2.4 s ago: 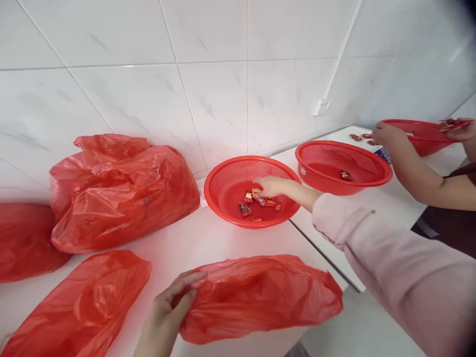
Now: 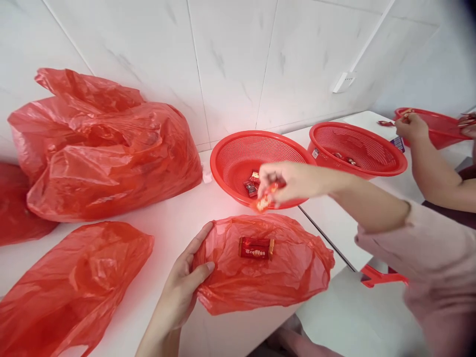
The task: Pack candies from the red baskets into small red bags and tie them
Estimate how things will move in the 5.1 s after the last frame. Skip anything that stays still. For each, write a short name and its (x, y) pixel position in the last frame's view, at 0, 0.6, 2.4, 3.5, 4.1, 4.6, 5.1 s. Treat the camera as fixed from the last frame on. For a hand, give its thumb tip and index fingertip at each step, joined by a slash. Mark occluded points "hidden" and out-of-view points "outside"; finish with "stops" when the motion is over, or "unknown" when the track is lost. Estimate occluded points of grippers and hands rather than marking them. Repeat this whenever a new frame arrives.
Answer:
small red plastic bag: (262, 268) (259, 269) (275, 270) (265, 271) (262, 270) outside outside
small red-orange candies: (267, 197) (228, 267) (228, 267) (228, 267) (228, 267) hidden hidden
red and white wrapped candy: (261, 177) (256, 178) (254, 273) (254, 273) (254, 273) hidden hidden
dark wrapped candy: (251, 188) (251, 188) (253, 181) (232, 254) (232, 254) hidden hidden
left hand: (216, 256)/(211, 225) (214, 261)/(210, 226) (224, 276)/(212, 234) (217, 269)/(208, 231) (206, 280)/(196, 237) outside unknown
right hand: (269, 202)/(264, 194) (250, 182)/(251, 179) (257, 186)/(256, 188) (239, 224)/(229, 216) (254, 180)/(249, 179) (223, 245)/(215, 233) (81, 341)/(95, 319)

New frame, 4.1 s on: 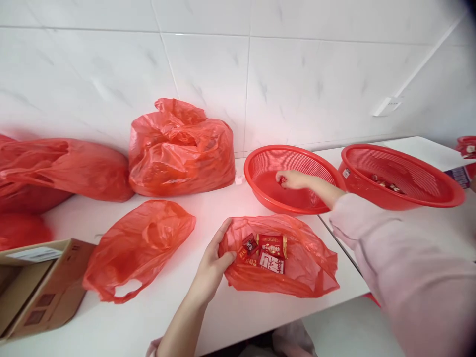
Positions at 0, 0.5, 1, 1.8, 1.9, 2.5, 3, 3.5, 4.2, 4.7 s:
small red plastic bag: (281, 258) (121, 279) stops
open red plastic bag: (22, 230) (22, 230) (22, 230) outside outside outside outside hidden outside hidden
small cardboard box: (37, 288) (37, 288) (37, 288) (113, 263) (102, 267) (60, 299) stops
left hand: (236, 251)/(230, 220) (142, 238)/(148, 199) unknown
right hand: (281, 186)/(277, 184) (252, 228)/(245, 219) (165, 256)/(167, 251) (107, 300)/(118, 294) (87, 302)/(96, 292) outside/(11, 253) (8, 263)/outside outside outside outside

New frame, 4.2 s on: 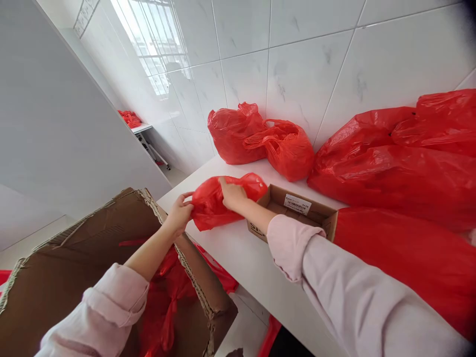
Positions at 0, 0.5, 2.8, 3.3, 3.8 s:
open red plastic bag: (222, 200) (240, 204) (230, 188) stops
bunch of crumpled red plastic bags: hidden (233, 170) (377, 173) (330, 205) (389, 164)
torn red plastic strip: hidden hidden (303, 261) (264, 235) (281, 249)
left hand: (198, 207)/(196, 194) (226, 178)/(231, 177) (331, 190)/(307, 156) (307, 184)/(305, 180) (272, 169)/(267, 177)
right hand: (229, 195)/(222, 181) (239, 192)/(237, 136) unknown

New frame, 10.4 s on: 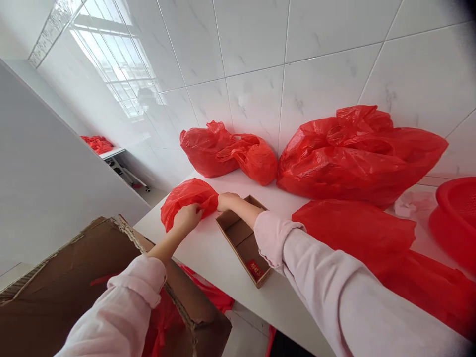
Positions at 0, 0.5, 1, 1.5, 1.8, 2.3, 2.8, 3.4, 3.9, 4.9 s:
open red plastic bag: (189, 201) (177, 203) (197, 194) (300, 218) stops
small cardboard box: (245, 241) (245, 241) (245, 241) (243, 209) stops
red plastic basket: (455, 220) (455, 220) (455, 220) (455, 220) (455, 220) (455, 220) (455, 220) (455, 220) (455, 220) outside
left hand: (204, 212)/(200, 209) (212, 194)/(208, 190) (215, 202)/(212, 199) (298, 256)/(300, 236) (350, 278)/(341, 253) outside outside unknown
right hand: (215, 209)/(218, 206) (213, 187)/(209, 190) (287, 232)/(281, 232) (430, 183)/(398, 173) outside unknown

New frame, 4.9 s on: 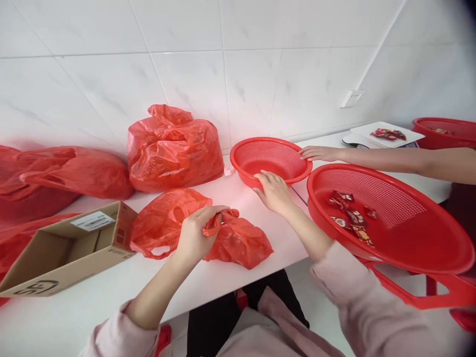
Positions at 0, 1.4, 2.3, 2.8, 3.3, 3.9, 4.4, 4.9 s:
small red plastic bag: (238, 241) (242, 242) (241, 233) (247, 242) (246, 244) (251, 247) (246, 252) (246, 252)
red plastic basket: (270, 162) (361, 154) stops
left hand: (220, 219)/(231, 210) (222, 222)/(240, 214) (223, 223)/(229, 221) (224, 223)/(231, 226) (225, 231)/(229, 227) (213, 280)/(221, 288) (245, 232)/(247, 229) (232, 225)/(241, 221)
right hand: (257, 190)/(253, 186) (241, 199)/(235, 200) (270, 184)/(272, 192) (263, 204)/(258, 206) (256, 212)/(255, 214) (265, 201)/(267, 208) (235, 210)/(238, 217) (242, 206)/(242, 206)

